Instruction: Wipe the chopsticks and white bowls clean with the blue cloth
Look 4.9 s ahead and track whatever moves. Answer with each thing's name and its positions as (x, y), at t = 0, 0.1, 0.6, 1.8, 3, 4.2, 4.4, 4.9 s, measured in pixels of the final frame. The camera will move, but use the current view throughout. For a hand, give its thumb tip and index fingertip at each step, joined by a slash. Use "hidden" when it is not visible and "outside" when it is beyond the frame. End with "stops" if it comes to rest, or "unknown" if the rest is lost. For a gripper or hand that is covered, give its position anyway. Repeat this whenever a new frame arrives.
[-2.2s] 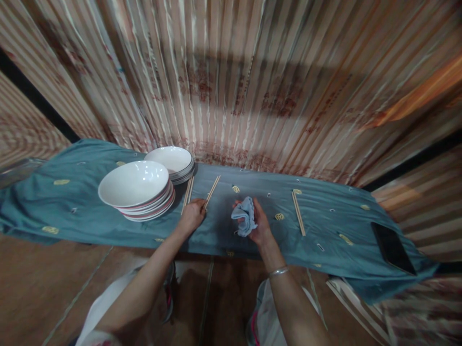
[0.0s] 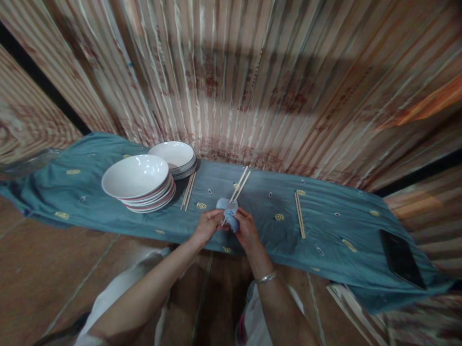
blue cloth: (229, 213) (229, 213) (232, 214) hidden (242, 210) (241, 211) (229, 216) (239, 212)
pair of wooden chopsticks: (236, 193) (236, 193) (238, 203) (245, 208) (245, 210) (243, 209) (238, 203) (243, 206)
left hand: (230, 213)/(230, 216) (230, 215)/(229, 218) (232, 225)/(230, 230) (235, 224)/(235, 231) (237, 225)/(237, 229) (233, 226)/(231, 229) (230, 222)/(226, 224) (231, 223)/(229, 225)

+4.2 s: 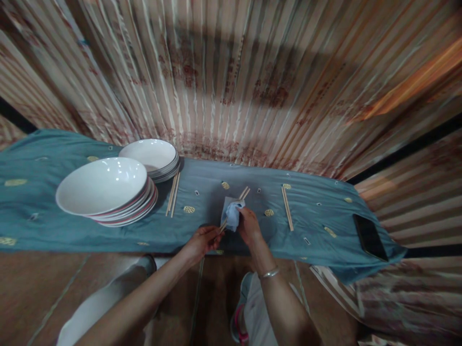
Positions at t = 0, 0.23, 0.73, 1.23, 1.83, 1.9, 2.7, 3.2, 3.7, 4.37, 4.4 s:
blue cloth: (232, 213) (220, 220) (229, 215) (248, 206) (242, 207) (239, 209) (224, 219) (234, 214) (229, 217) (223, 221) (223, 221)
right hand: (236, 206)/(234, 209) (225, 213)/(224, 217) (233, 210)/(230, 211) (254, 201)/(252, 202) (246, 203)/(246, 205) (243, 204)/(243, 207) (226, 213)/(223, 214) (239, 207)/(237, 209) unknown

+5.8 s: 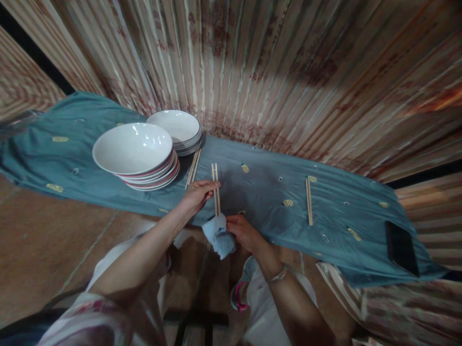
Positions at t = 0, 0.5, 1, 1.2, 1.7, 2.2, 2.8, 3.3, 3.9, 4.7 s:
blue cloth: (219, 235) (221, 232) (230, 225) (227, 227) (222, 234) (223, 232) (226, 227) (224, 233) (236, 230) (244, 233)
pair of wooden chopsticks: (217, 196) (223, 199) (229, 208) (224, 199) (216, 196) (221, 198) (226, 204) (218, 196) (214, 191) (232, 208)
left hand: (223, 185)/(218, 186) (229, 193)/(224, 194) (234, 199)/(233, 200) (230, 194)/(230, 195) (219, 183)/(218, 183) (227, 189)/(220, 194) (232, 199)/(226, 204) (223, 186)/(218, 189) (216, 177)/(212, 179) (238, 197)/(233, 198)
right hand: (217, 225)/(216, 231) (221, 220)/(219, 227) (229, 211)/(227, 215) (226, 214)/(225, 220) (221, 224)/(220, 230) (222, 220)/(220, 226) (225, 215)/(224, 220) (222, 222)/(220, 227) (234, 224)/(230, 224) (233, 215)/(229, 217)

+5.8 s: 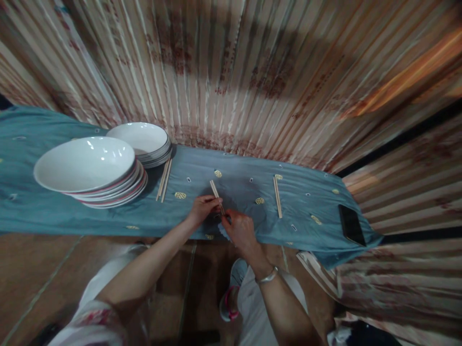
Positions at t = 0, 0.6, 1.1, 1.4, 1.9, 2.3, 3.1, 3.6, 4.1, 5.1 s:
blue cloth: (222, 231) (245, 225) (282, 215) (285, 213) (285, 214) (262, 214) (224, 215) (229, 212) (232, 212) (233, 199)
pair of wooden chopsticks: (219, 202) (245, 198) (277, 196) (276, 195) stops
pair of wooden chopsticks: (166, 181) (166, 181) (166, 181) (166, 181) (166, 181) (166, 181) (166, 181) (166, 174) (190, 185) (194, 187)
left hand: (225, 200)/(222, 202) (237, 205)/(234, 200) (226, 212)/(223, 207) (226, 216)/(224, 211) (225, 216)/(223, 211) (198, 201)/(200, 191) (171, 197)/(172, 187) (168, 195)/(170, 184) (177, 199)/(182, 196) (180, 202)/(184, 201)
right hand: (224, 217)/(223, 218) (248, 210)/(246, 210) (282, 202)/(285, 204) (282, 200)/(286, 201) (283, 201)/(287, 204) (262, 194)/(253, 198) (221, 192)/(214, 200) (227, 191)/(218, 199) (230, 192)/(222, 198) (248, 184)/(228, 186)

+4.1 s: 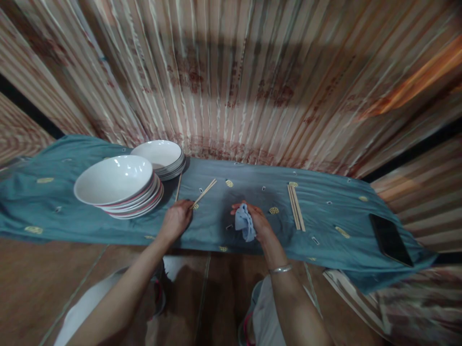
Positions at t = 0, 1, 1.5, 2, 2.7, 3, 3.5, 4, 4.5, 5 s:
blue cloth: (245, 222) (245, 209) (231, 208) (217, 208) (215, 216) (216, 216) (236, 203) (246, 198) (225, 210) (219, 214)
pair of wooden chopsticks: (202, 195) (207, 197) (221, 200) (217, 197) (218, 198) (221, 202) (232, 211) (231, 214) (227, 203) (228, 201)
left hand: (191, 208)/(196, 206) (194, 211)/(198, 211) (221, 223)/(222, 224) (219, 222)/(219, 220) (219, 222)/(219, 220) (219, 226)/(216, 226) (224, 230)/(223, 232) (221, 229)/(219, 232) (218, 221)/(218, 226) (216, 222)/(213, 226)
right hand: (242, 201)/(235, 208) (261, 192)/(240, 195) unknown

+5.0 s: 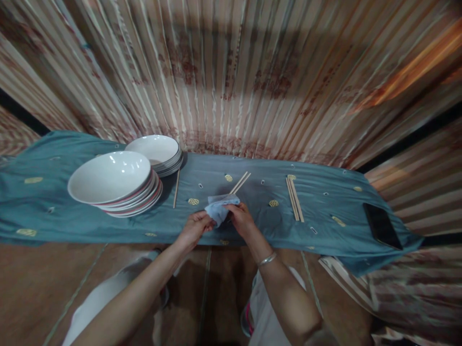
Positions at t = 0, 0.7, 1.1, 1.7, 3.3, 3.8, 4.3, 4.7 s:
blue cloth: (220, 209) (249, 193) (236, 199) (217, 211) (227, 206) (247, 196) (231, 205) (217, 212)
pair of wooden chopsticks: (230, 195) (233, 208) (231, 204) (228, 197) (231, 202) (232, 206) (233, 203) (228, 199)
right hand: (223, 205)/(225, 205) (252, 190)/(254, 190) (239, 196)/(240, 197) (219, 209)/(220, 207) (230, 202)/(232, 202) (250, 192)/(251, 195) unknown

